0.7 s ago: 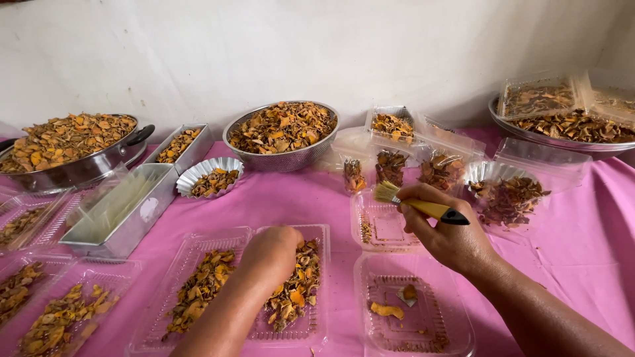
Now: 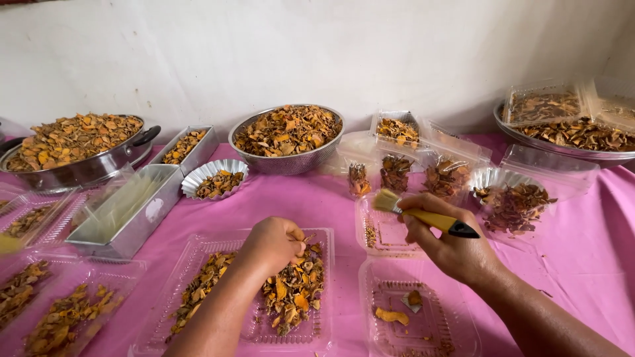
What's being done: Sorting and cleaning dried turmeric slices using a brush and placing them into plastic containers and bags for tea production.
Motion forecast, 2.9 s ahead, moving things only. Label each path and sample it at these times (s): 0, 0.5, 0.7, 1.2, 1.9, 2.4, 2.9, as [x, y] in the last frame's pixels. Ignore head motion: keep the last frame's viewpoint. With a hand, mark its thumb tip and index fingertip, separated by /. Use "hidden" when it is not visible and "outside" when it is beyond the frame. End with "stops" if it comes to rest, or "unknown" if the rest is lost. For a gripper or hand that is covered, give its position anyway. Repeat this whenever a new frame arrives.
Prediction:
yellow-handled brush: [427, 215] [412, 233] [398, 239] [433, 205] [395, 262] [400, 257] [409, 248]
thin dark turmeric sliver: [307, 240] [337, 236] [342, 237] hidden hidden hidden hidden
left hand: [297, 247]/[302, 241] [330, 248]/[325, 218] [342, 251]/[342, 226] [364, 290]/[371, 299] [258, 295]/[277, 293] [275, 298]/[279, 300] [314, 249]/[320, 244]
right hand: [404, 222]/[390, 208] [388, 237]/[377, 226] [382, 247]/[370, 234] [414, 209]/[405, 198] [382, 267]/[378, 270] [389, 265]/[383, 265] [387, 257]/[374, 249]

